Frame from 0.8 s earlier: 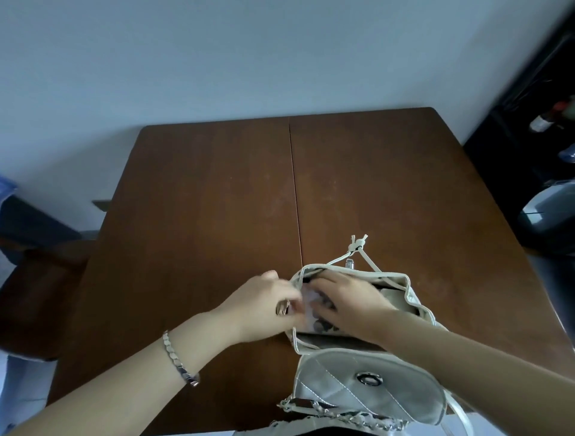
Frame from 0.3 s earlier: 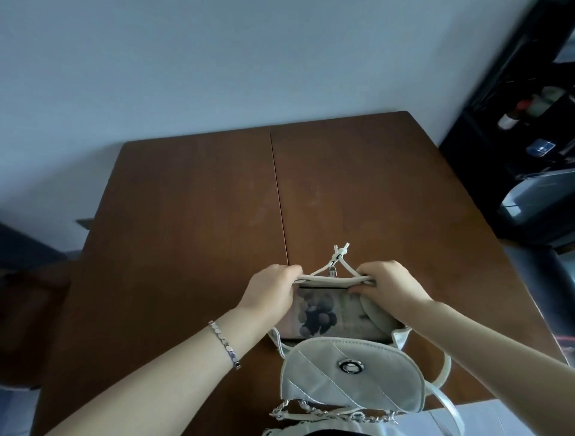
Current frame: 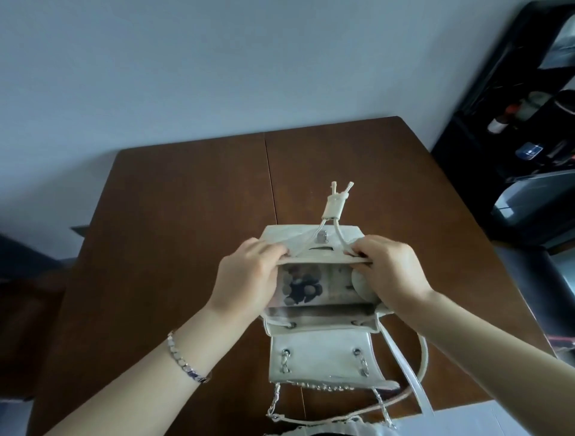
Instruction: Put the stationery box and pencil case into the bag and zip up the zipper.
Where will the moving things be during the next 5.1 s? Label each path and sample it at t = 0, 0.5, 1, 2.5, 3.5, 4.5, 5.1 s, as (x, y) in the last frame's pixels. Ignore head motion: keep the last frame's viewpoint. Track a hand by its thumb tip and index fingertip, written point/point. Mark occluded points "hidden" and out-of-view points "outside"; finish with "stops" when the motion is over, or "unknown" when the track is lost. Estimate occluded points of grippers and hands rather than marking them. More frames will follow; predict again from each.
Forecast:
white quilted backpack: (320, 288) (310, 311) (310, 307) (316, 316) (312, 319) (311, 314) (309, 323)
left hand: (267, 270)/(282, 258) (296, 359)/(283, 319) (321, 341)/(329, 282) (329, 294)/(313, 312) (368, 327)/(345, 331) (327, 326)/(333, 338) (314, 337)/(312, 348)
right hand: (357, 265)/(357, 265) (289, 325)/(298, 316) (323, 281)/(328, 326) (311, 325)/(297, 321) (329, 355)/(334, 357) (322, 331)/(332, 370) (326, 316)/(325, 323)

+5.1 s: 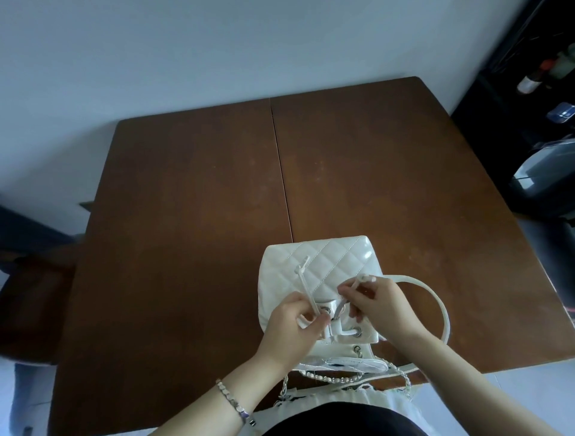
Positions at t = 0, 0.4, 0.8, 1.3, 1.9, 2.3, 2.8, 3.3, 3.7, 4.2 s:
white quilted backpack: (321, 297) (323, 297) (325, 299) (325, 293) (326, 290) (328, 291) (328, 291) (331, 296) (335, 297) (470, 140)
left hand: (327, 310)/(324, 321) (318, 308)/(301, 268) (325, 315)/(329, 298) (321, 298)/(331, 308) (334, 293)/(334, 300) (327, 290)/(320, 298) (335, 297)/(320, 299) (291, 274)/(274, 246) (314, 298)/(289, 305) (416, 172)/(384, 183)
right hand: (339, 289)/(338, 296) (331, 286)/(336, 280) (342, 375)/(338, 354) (334, 315)/(339, 312) (336, 299)/(341, 291) (333, 310)/(336, 314) (335, 305)/(343, 327) (381, 273)/(384, 272) (369, 273)/(385, 274) (531, 107)/(534, 106)

